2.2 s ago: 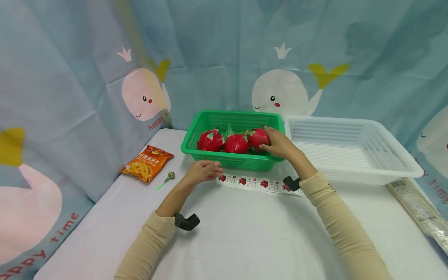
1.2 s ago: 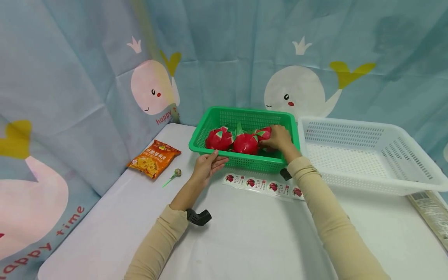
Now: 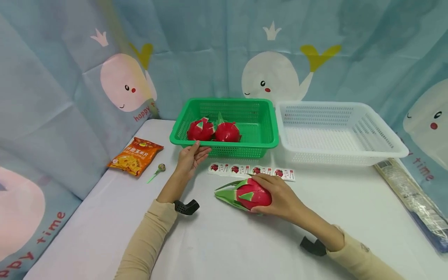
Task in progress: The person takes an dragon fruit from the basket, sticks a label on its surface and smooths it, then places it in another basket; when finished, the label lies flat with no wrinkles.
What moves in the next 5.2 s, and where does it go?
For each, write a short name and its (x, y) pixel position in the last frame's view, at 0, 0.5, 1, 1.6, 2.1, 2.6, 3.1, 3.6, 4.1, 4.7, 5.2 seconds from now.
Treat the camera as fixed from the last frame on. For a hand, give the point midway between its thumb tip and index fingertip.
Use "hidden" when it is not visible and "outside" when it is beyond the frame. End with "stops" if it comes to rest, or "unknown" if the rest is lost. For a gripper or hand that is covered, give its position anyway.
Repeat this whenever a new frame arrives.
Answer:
red dragon fruit: (251, 194) (257, 193) (257, 193) (257, 193) (257, 193) (257, 193) (257, 193) (257, 193) (257, 193) (257, 193) (260, 190)
white label backing strip: (251, 171) (251, 171) (251, 170) (255, 169) (264, 171) (271, 167) (262, 167) (256, 169) stops
dragon fruit sticker label: (219, 168) (219, 168) (219, 168) (223, 164) (234, 162) (244, 162) (256, 158) (261, 165) (261, 170) (267, 190) (270, 188)
dragon fruit sticker label: (239, 170) (239, 170) (240, 168) (244, 167) (252, 168) (259, 167) (266, 167) (244, 167) stops
dragon fruit sticker label: (262, 171) (262, 171) (262, 170) (267, 171) (272, 173) hidden hidden hidden hidden (266, 168) (266, 168)
left hand: (195, 143) (195, 143) (195, 142) (208, 157) (223, 155) (233, 155) (219, 159) (243, 159) (247, 168) (251, 195) (262, 193)
right hand: (248, 195) (273, 169) (268, 173) (275, 176) (272, 164) (240, 157) (254, 151) (255, 160) (270, 167) (270, 182) (270, 179)

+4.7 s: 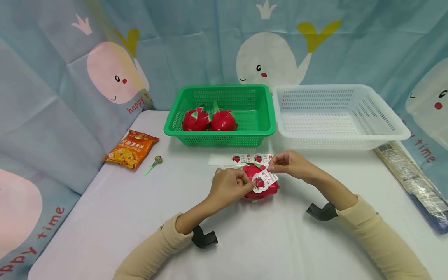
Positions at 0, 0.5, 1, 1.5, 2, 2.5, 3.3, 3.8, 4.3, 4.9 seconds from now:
red dragon fruit: (255, 182) (257, 181) (255, 182) (254, 182) (253, 182) (251, 184) (299, 125) (355, 112) (355, 125) (356, 126)
dragon fruit sticker label: (264, 180) (267, 178) (264, 179) (264, 181) (263, 180) (259, 178) hidden hidden (357, 126) (363, 126)
left hand: (247, 186) (259, 184) (257, 182) (258, 183) (246, 172) (205, 137) (201, 136) (201, 137) (200, 136) (193, 134)
right hand: (266, 172) (267, 169) (266, 172) (264, 178) (271, 176) (236, 181) (294, 113) (354, 97) (347, 115) (309, 98)

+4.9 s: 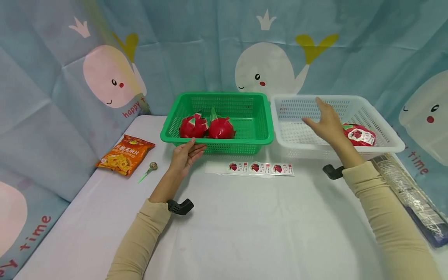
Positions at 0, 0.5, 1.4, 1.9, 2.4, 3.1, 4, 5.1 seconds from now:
red dragon fruit: (221, 128) (221, 128) (226, 128) (249, 116) (255, 187) (250, 202) stops
white label backing strip: (249, 167) (249, 167) (249, 167) (249, 167) (249, 167) (249, 167) (252, 168) (261, 173)
dragon fruit sticker label: (237, 166) (237, 166) (237, 166) (237, 166) (237, 166) (237, 166) (240, 166) (254, 172)
left hand: (191, 140) (187, 140) (188, 141) (188, 142) (189, 140) (189, 140) (203, 152) (223, 162)
right hand: (307, 107) (230, 113) (223, 119) (248, 108) (254, 184) (264, 167) (266, 173) (247, 166)

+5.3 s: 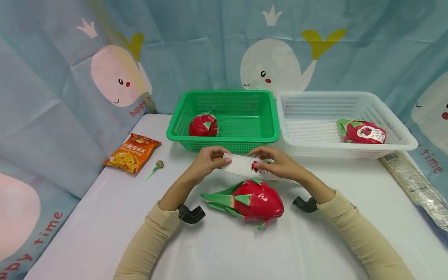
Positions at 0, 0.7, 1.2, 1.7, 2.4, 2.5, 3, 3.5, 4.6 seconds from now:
dragon fruit sticker label: (258, 167) (266, 157) (265, 167) (261, 167) (271, 199) (269, 198) (270, 196) (269, 197) (267, 199)
left hand: (227, 159) (217, 161) (242, 160) (247, 165) (253, 203) (252, 202) (259, 199) (261, 203) (248, 194)
right hand: (248, 162) (263, 152) (258, 160) (270, 164) (270, 187) (269, 187) (268, 185) (271, 189) (273, 192)

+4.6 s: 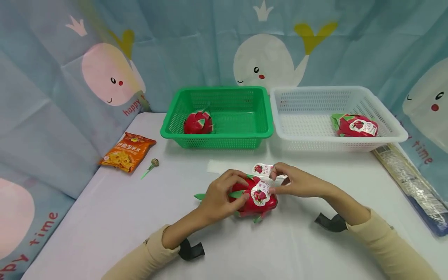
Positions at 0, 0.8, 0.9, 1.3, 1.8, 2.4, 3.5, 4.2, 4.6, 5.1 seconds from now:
red dragon fruit: (252, 197) (247, 200) (247, 199) (255, 185) (307, 118) (323, 124) (322, 127) stops
dragon fruit sticker label: (260, 194) (262, 201) (261, 201) (272, 191) (321, 126) (329, 130) stops
left hand: (242, 189) (199, 137) (198, 136) (199, 137) (197, 138) (197, 139) (200, 135) (187, 113) (192, 117) (193, 118)
right hand: (267, 187) (228, 197) (229, 197) (241, 178) (304, 101) (321, 111) (331, 131) (339, 146) (340, 145) (345, 141)

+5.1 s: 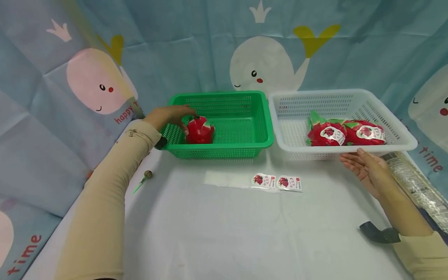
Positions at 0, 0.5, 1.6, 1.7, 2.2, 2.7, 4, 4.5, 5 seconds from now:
red dragon fruit: (199, 131) (204, 132) (239, 186) (244, 206) (247, 213) stops
white label backing strip: (252, 180) (252, 180) (252, 180) (252, 180) (252, 180) (253, 179) (259, 174) stops
dragon fruit sticker label: (264, 181) (264, 181) (264, 181) (264, 181) (264, 181) (264, 182) (271, 176) (270, 174) (277, 167)
left hand: (187, 126) (196, 129) (226, 182) (232, 199) (238, 206) (228, 178) (233, 166) (231, 166) (225, 165)
right hand: (353, 150) (351, 149) (354, 151) (353, 151) (315, 165) (272, 180) (266, 172) (268, 170) (276, 162)

